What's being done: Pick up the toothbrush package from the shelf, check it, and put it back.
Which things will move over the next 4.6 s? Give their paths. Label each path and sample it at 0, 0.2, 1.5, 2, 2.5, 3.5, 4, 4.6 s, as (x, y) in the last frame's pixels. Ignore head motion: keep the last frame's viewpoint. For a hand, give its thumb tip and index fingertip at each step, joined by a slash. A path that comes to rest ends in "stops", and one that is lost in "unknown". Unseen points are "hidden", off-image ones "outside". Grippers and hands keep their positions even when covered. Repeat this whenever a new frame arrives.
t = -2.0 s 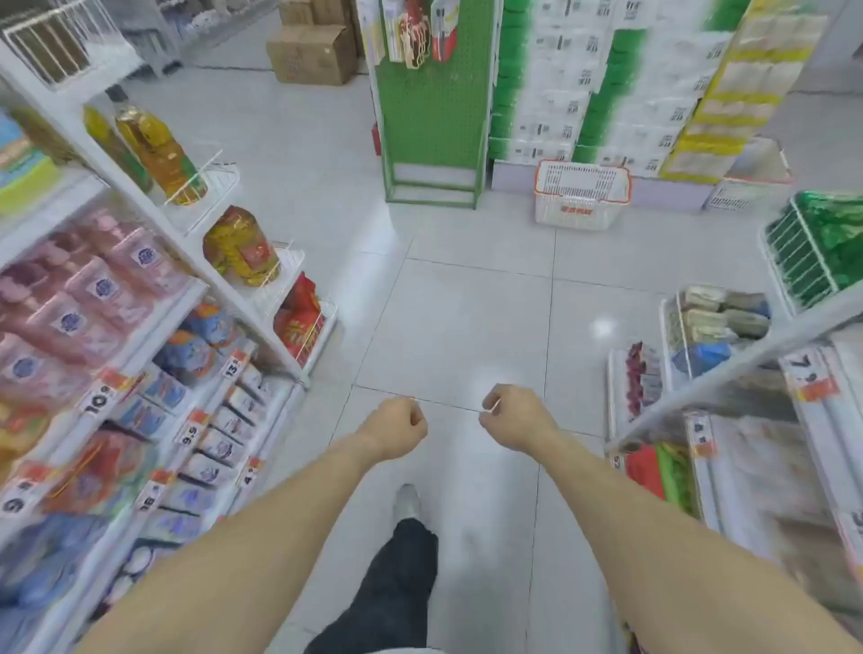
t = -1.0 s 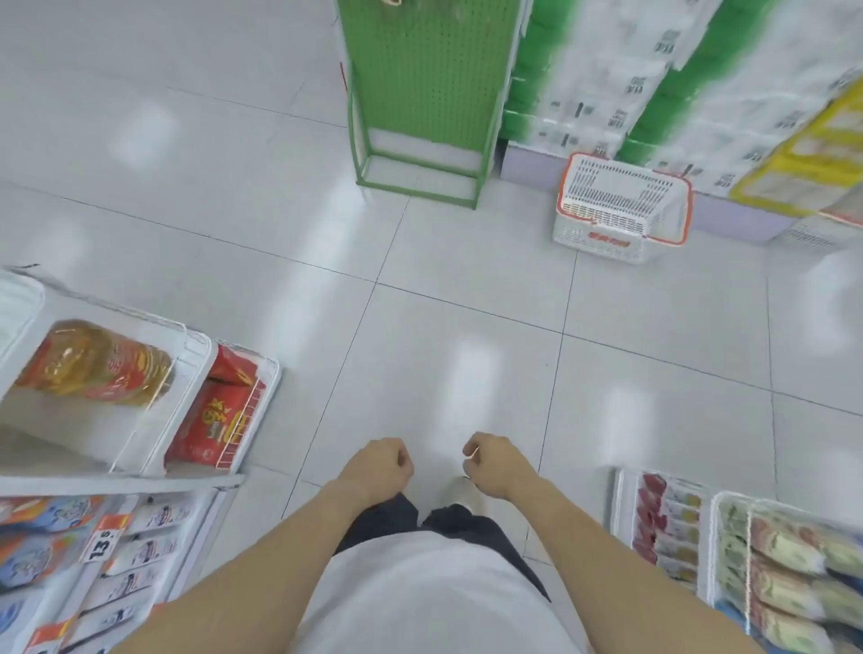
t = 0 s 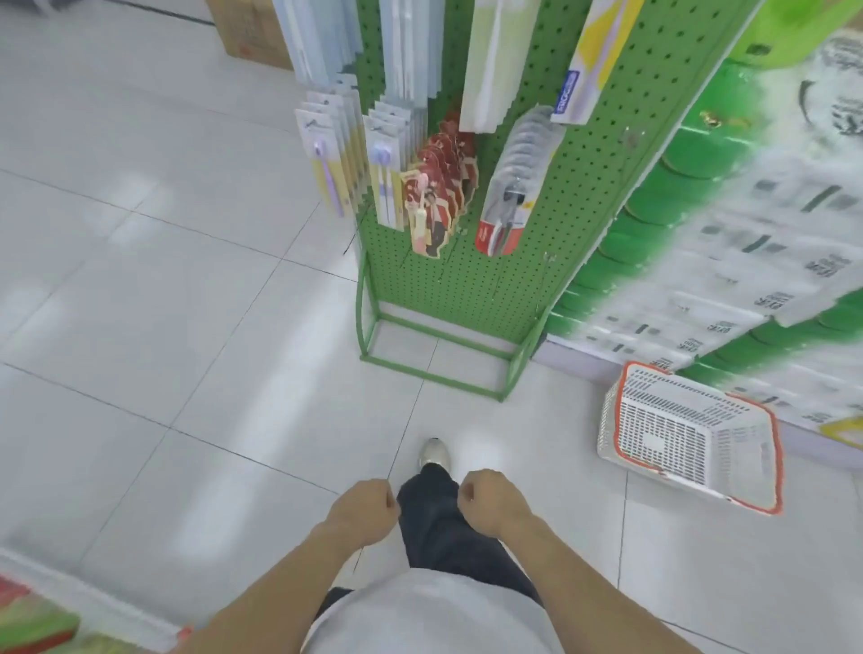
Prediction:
light blue toothbrush package: (305, 27) (305, 27) (322, 40) (305, 39) (309, 110) (327, 155) (343, 159) (331, 131)
left hand: (389, 499)/(387, 509) (387, 383)/(386, 393) (281, 5)/outside outside outside/(262, 7) (283, 42)/(291, 36) (304, 60)/(306, 56) (292, 49)/(293, 44)
right hand: (470, 493)/(468, 504) (461, 397)/(459, 405) (272, 12)/outside (266, 22)/(278, 3) (270, 84)/(282, 81) (292, 107)/(308, 109) (321, 112)/(319, 99) (328, 116)/(319, 94)

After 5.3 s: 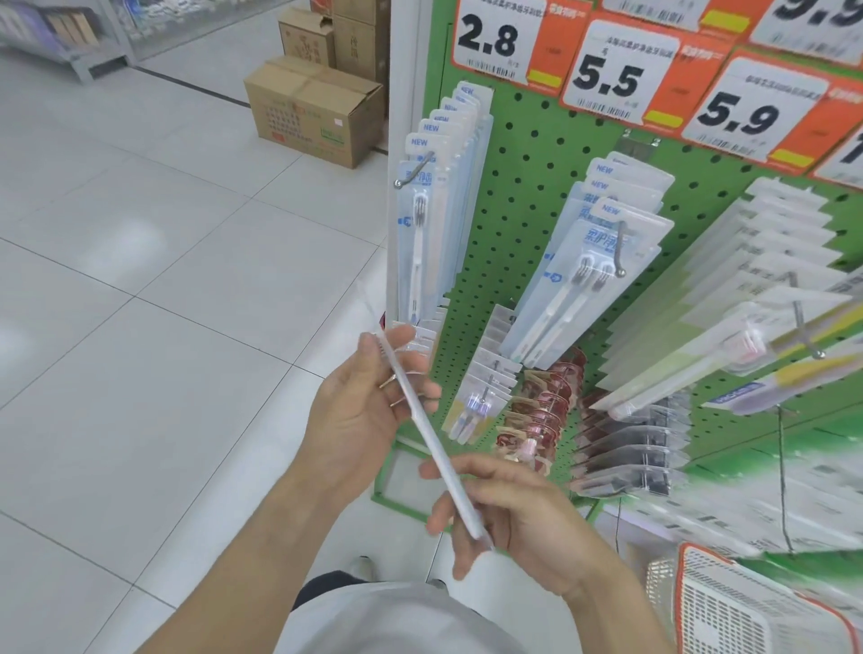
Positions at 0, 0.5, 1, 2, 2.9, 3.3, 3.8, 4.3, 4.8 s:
light blue toothbrush package: (422, 425) (437, 425) (420, 344) (401, 292) (397, 254) (408, 251) stops
light blue toothbrush package: hidden hidden hidden hidden (439, 230) (447, 214) (411, 408) (404, 454) (396, 440)
left hand: (373, 331)/(413, 337) (414, 373)/(427, 363) (391, 294)/(414, 300) (377, 198)/(392, 181) (383, 188)/(397, 181) (369, 181)/(382, 160) (399, 364)/(431, 345) (391, 375)/(407, 372) (366, 369)/(377, 364)
right hand: (455, 487)/(419, 478) (457, 455)/(436, 466) (432, 403)/(422, 401) (434, 338)/(421, 322) (445, 148)/(456, 146) (488, 158)/(481, 141) (444, 342)/(444, 330) (424, 412)/(420, 399) (399, 454)/(397, 444)

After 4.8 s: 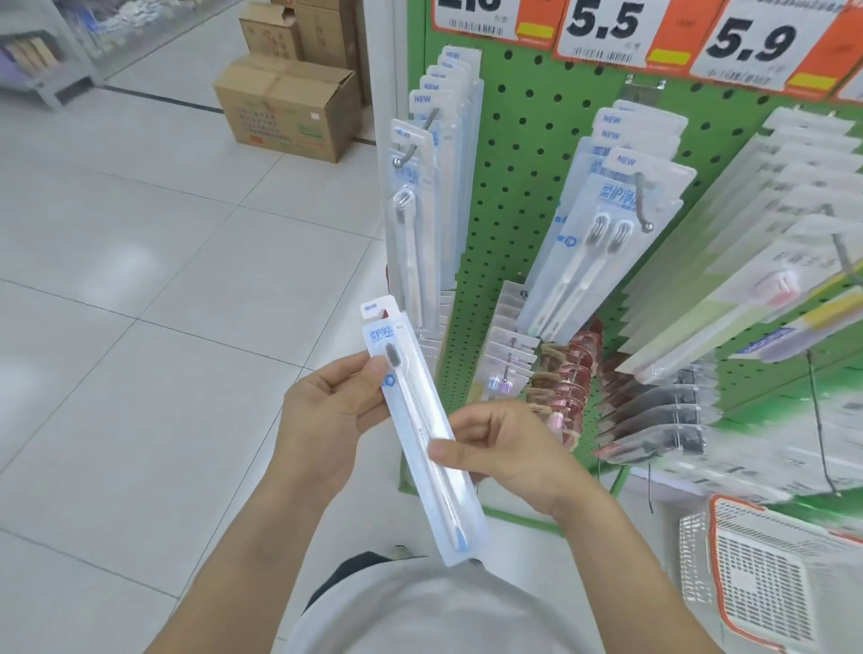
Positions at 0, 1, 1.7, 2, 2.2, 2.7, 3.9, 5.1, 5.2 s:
light blue toothbrush package: (423, 432) (420, 409) (452, 453) (450, 445) (441, 428) (442, 416) (472, 393) (423, 274) (419, 271)
left hand: (383, 364)/(393, 357) (388, 375)/(388, 355) (380, 353)/(426, 353) (402, 366)/(417, 360) (387, 360)/(399, 355) (414, 370)/(400, 341) (483, 373)/(474, 340) (368, 182)/(417, 202) (382, 180)/(414, 200)
right hand: (429, 445)/(425, 436) (454, 497)/(481, 488) (453, 481)/(466, 440) (462, 482)/(466, 433) (482, 503)/(469, 413) (520, 488)/(477, 405) (467, 408)/(471, 425) (436, 268)/(439, 283) (421, 268)/(432, 288)

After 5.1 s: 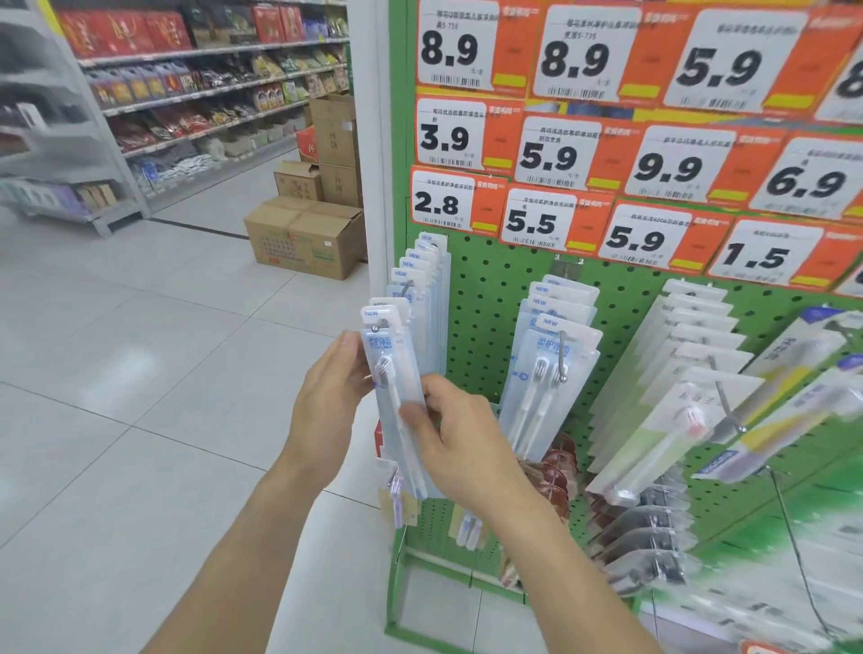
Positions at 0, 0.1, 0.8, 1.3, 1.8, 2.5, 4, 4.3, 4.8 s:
light blue toothbrush package: (401, 402) (396, 399) (387, 380) (384, 386) (383, 379) stops
light blue toothbrush package: hidden hidden hidden (418, 336) (423, 331) (428, 564) (460, 531) (455, 537) (460, 527)
left hand: (355, 335)/(394, 347) (365, 335)/(392, 345) (413, 341)/(386, 294) (395, 319)/(396, 295) (398, 325)/(391, 287) (445, 530)/(449, 510) (450, 510)/(459, 502) (448, 514)/(457, 507) (462, 513)/(454, 496)
right hand: (409, 399)/(412, 411) (396, 399)/(407, 415) (443, 291)/(440, 269) (424, 276)/(419, 274) (452, 269)/(445, 267) (474, 467)/(475, 462) (488, 613)/(468, 590) outside/(476, 629) (477, 606)/(509, 621)

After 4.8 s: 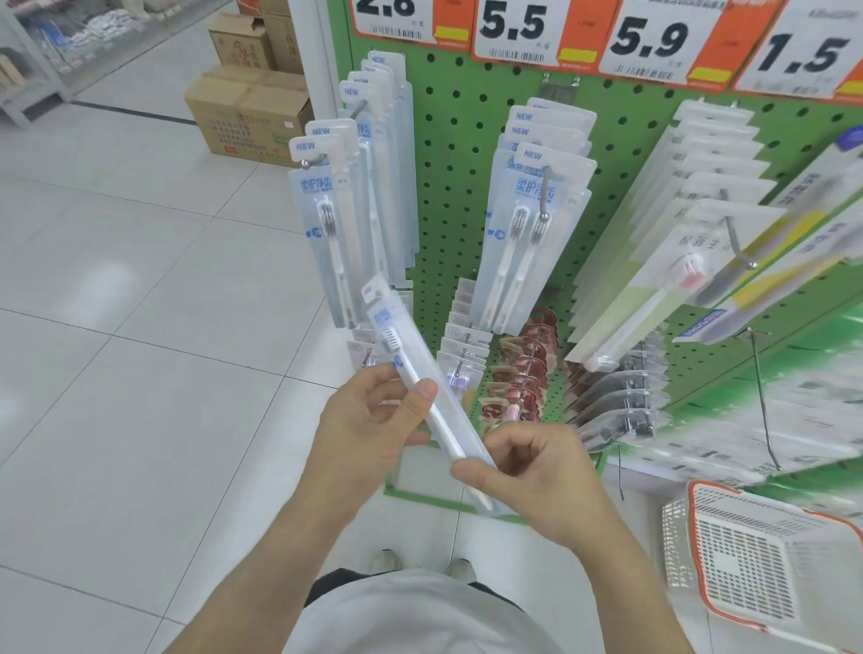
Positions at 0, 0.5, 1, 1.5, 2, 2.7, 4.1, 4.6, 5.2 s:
light blue toothbrush package: (431, 398) (448, 449) (454, 456) (451, 441) (465, 414) (467, 420) (388, 319) (363, 275) (358, 261)
left hand: (432, 384)/(426, 369) (432, 417)/(468, 402) (451, 432)/(477, 418) (437, 463)/(450, 459) (403, 446)/(411, 456) (382, 443)/(406, 441) (316, 314)/(349, 322) (290, 222)/(323, 198) (349, 221)/(326, 170)
right hand: (450, 467)/(481, 478) (484, 390)/(482, 404) (465, 376)/(468, 360) (505, 355)/(518, 371) (523, 362)/(523, 366) (515, 373)/(523, 367) (384, 297)/(376, 282) (350, 245)/(339, 235) (388, 245)/(376, 238)

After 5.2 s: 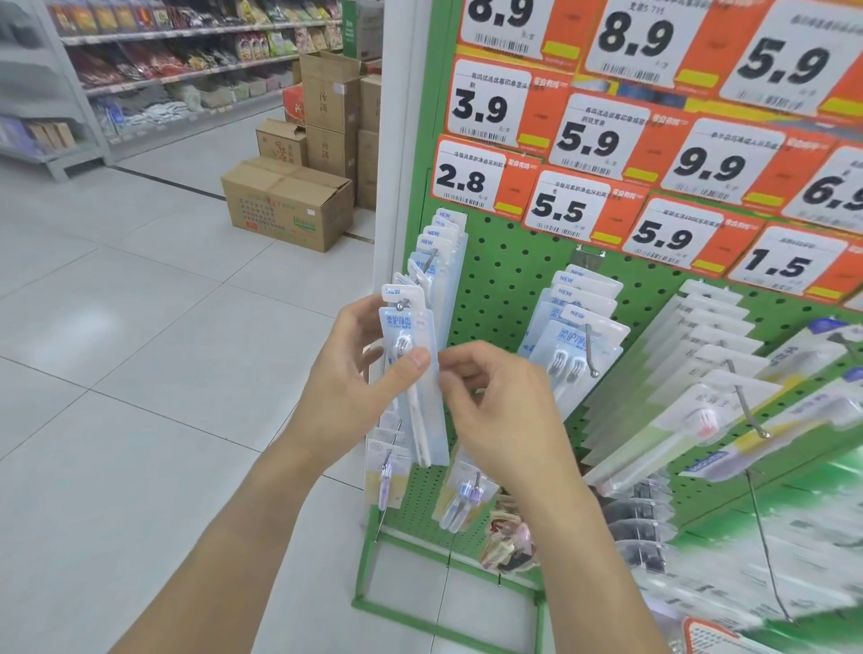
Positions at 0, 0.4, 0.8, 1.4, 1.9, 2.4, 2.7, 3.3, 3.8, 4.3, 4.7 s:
light blue toothbrush package: (413, 378) (395, 361) (410, 368) (397, 362) stops
light blue toothbrush package: hidden hidden (441, 303) (471, 386) (434, 579) (443, 596) (454, 588) (461, 535) (463, 521) (480, 551) (491, 574)
left hand: (425, 353)/(400, 301) (433, 340)/(406, 291) (435, 333)/(410, 281) (343, 369)/(340, 350) (451, 519)/(465, 509) (433, 512)/(441, 504) (445, 530)/(444, 515) (456, 522)/(457, 507) (453, 509)/(461, 505) (477, 532)/(473, 491) (461, 515)/(465, 492)
right hand: (446, 370)/(435, 361) (473, 254)/(466, 225) (453, 242)/(445, 239) (510, 319)/(497, 308) (483, 463)/(480, 449) (436, 627)/(435, 600) (449, 618)/(445, 584) (470, 653)/(457, 622) (478, 643)/(497, 644) outside/(461, 629) (495, 565)/(461, 555)

